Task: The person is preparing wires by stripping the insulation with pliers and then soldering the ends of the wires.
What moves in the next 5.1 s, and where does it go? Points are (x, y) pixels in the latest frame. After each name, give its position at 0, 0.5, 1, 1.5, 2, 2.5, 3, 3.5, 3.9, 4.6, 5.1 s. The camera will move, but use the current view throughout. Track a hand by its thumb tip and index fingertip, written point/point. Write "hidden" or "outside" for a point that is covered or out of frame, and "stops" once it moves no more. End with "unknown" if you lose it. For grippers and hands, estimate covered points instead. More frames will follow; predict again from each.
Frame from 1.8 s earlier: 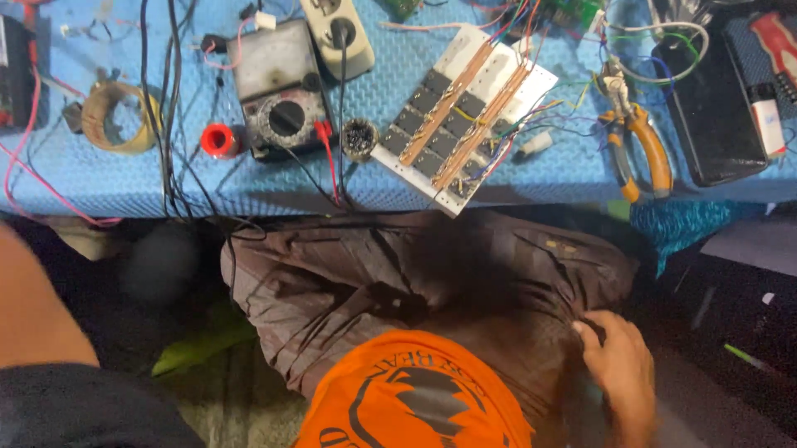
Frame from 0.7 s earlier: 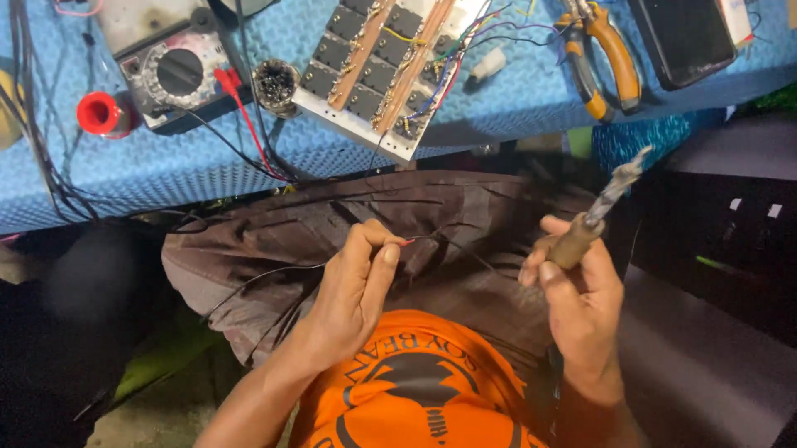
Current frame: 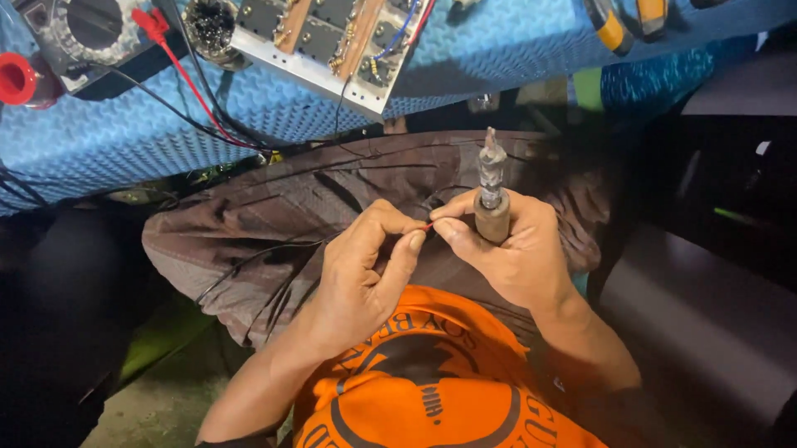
soldering iron with wooden handle: (492, 202) (496, 216) (487, 223) (491, 221) (493, 225) (492, 227) (498, 230) (509, 238) (508, 238) stops
thin red and black wire: (428, 227) (398, 197) (414, 180) (423, 179) (427, 184) (425, 188) (430, 192) (433, 197) (429, 196) (433, 202) (434, 202)
left hand: (414, 235)/(423, 236) (387, 201)/(393, 194) (401, 186)/(405, 192) (409, 185)/(413, 194) (414, 191)/(418, 200) (414, 194)/(419, 208) (419, 197)/(422, 206) (417, 200)/(425, 208) (417, 204)/(424, 205) (427, 209)/(429, 206) (428, 211)/(430, 208)
right hand: (438, 219)/(435, 208) (502, 230)/(507, 206) (487, 240)/(504, 217) (491, 238)/(508, 216) (493, 241)/(511, 219) (493, 243)/(510, 221) (498, 247)/(516, 225) (505, 252)/(523, 231) stops

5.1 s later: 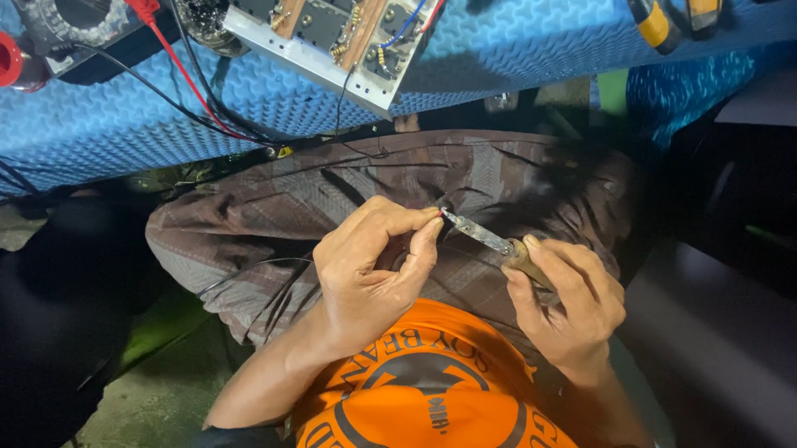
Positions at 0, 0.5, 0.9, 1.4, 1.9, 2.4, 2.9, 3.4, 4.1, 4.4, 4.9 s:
soldering iron with wooden handle: (513, 251) (522, 237) (501, 235) (656, 159) (557, 241) (518, 242) (503, 236) (539, 196) (523, 118) (508, 57) (560, 80)
thin red and black wire: (440, 213) (473, 230) (475, 234) (463, 268) (479, 262) (473, 254) (463, 250) (468, 232) (450, 185) (435, 152) (398, 83)
left hand: (432, 222)/(435, 219) (465, 239)/(468, 237) (469, 238)/(465, 243) (451, 279)/(452, 275) (460, 273)/(465, 264) (469, 264)/(469, 249) (449, 249)/(450, 252) (458, 230)/(454, 243) (441, 195)/(435, 196) (425, 170)/(422, 171) (394, 96)/(388, 98)
right hand: (511, 269)/(532, 246) (490, 238)/(497, 222) (486, 236)/(488, 227) (606, 166)/(608, 165) (513, 252)/(507, 245) (488, 256)/(493, 256) (480, 249)/(484, 256) (486, 225)/(485, 214) (471, 169)/(476, 168) (464, 125)/(462, 127) (503, 111)/(518, 84)

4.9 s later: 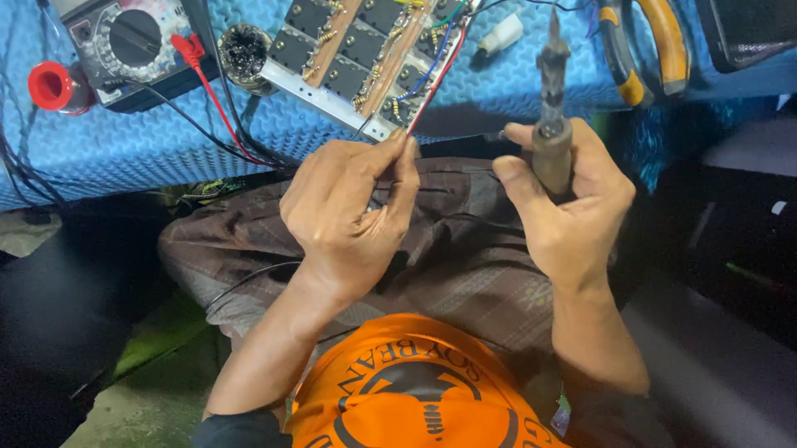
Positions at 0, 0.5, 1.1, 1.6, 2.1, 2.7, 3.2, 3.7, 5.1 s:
soldering iron with wooden handle: (552, 132) (539, 148) (535, 155) (527, 172) (517, 172) (513, 171) (512, 171) (536, 183) (500, 251)
thin red and black wire: (411, 131) (410, 126) (409, 123) (409, 123) (407, 124) (407, 123) (408, 123) (408, 132) (420, 214)
left hand: (407, 141)/(402, 143) (406, 135)/(403, 141) (406, 131)/(403, 146) (405, 131)/(401, 146) (402, 130)/(401, 149) (402, 130)/(401, 147) (402, 129)/(401, 148) (401, 140)/(401, 152) (408, 225)/(414, 222)
right hand: (501, 155)/(515, 133) (502, 165)/(513, 146) (529, 190)/(560, 163) (530, 200)/(566, 176) (529, 193)/(549, 178) (525, 192)/(545, 175) (525, 190)/(543, 174) (539, 208)/(570, 187) (509, 276)/(524, 251)

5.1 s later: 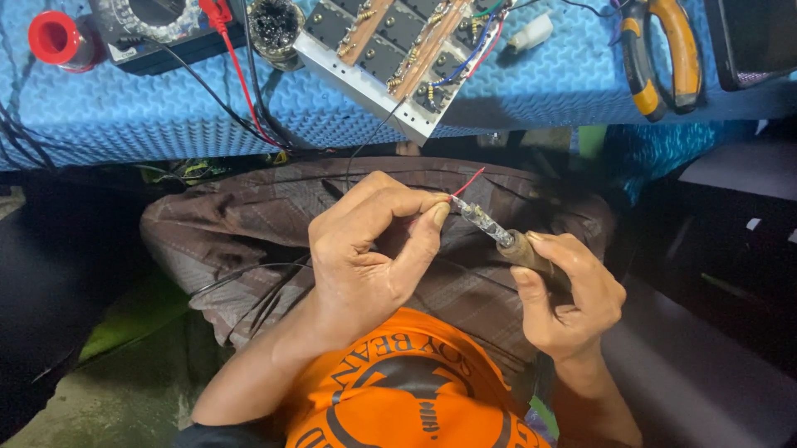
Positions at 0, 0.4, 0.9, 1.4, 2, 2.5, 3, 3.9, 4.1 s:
right hand: (518, 268)/(534, 245) (519, 269)/(534, 245) (521, 271)/(536, 247) (521, 273)/(537, 249) (526, 282)/(547, 258) (519, 277)/(537, 254) stops

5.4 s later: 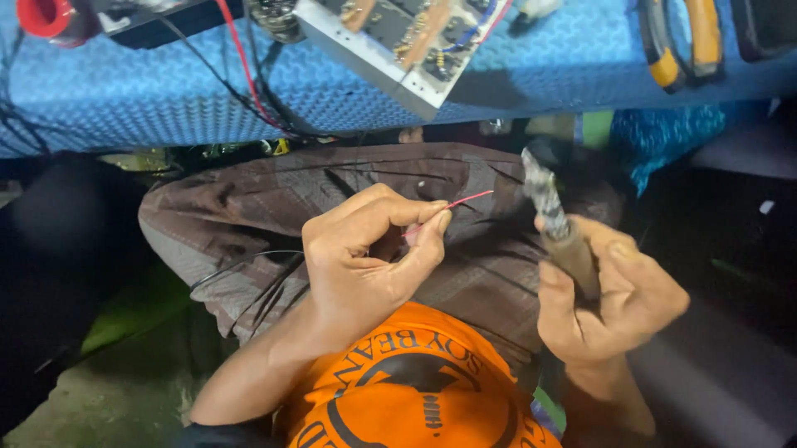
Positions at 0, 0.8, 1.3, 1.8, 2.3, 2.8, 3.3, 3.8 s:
soldering iron with wooden handle: (562, 236) (511, 247) (513, 249) (512, 249) (510, 250) (588, 240) (559, 174) (546, 177)
thin red and black wire: (450, 205) (447, 193) (450, 196) (452, 195) (453, 197) (460, 205) (474, 233) (479, 242)
left hand: (443, 213)/(446, 214) (438, 204)/(442, 203) (441, 207)/(441, 201) (441, 207)/(443, 202) (442, 209)/(444, 204) (448, 217)/(449, 213) (465, 246)/(465, 233) (471, 250)/(472, 241)
right hand: (553, 263)/(611, 259) (512, 272)/(537, 255) (513, 273)/(537, 256) (511, 275)/(536, 258) (508, 276)/(533, 258) (544, 261)/(555, 268) (491, 227)/(489, 217) (494, 231)/(491, 221)

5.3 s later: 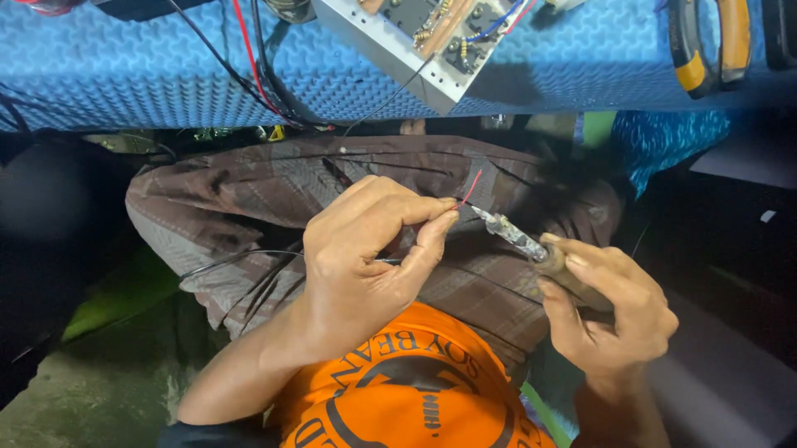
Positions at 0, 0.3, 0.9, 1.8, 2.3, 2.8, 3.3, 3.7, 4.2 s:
soldering iron with wooden handle: (544, 255) (538, 256) (536, 260) (563, 208) (551, 186) (570, 173) (629, 203) (559, 177) (526, 263)
thin red and black wire: (460, 204) (465, 207) (468, 209) (491, 238) (497, 248) (500, 255) (489, 238) (485, 238) (443, 213)
left hand: (446, 210)/(448, 213) (448, 213)/(454, 217) (454, 215)/(459, 223) (481, 244)/(478, 249) (493, 260)/(493, 256) (497, 261)/(490, 263) (478, 245)/(484, 240) (472, 243)/(477, 239) (435, 221)/(437, 217)
right hand: (541, 277)/(570, 263) (533, 279)/(562, 266) (532, 277)/(558, 268) (524, 228)/(505, 233) (512, 234)/(508, 236) (516, 253)/(515, 243) (543, 271)/(556, 238) (527, 238)/(513, 235) (520, 285)/(550, 266)

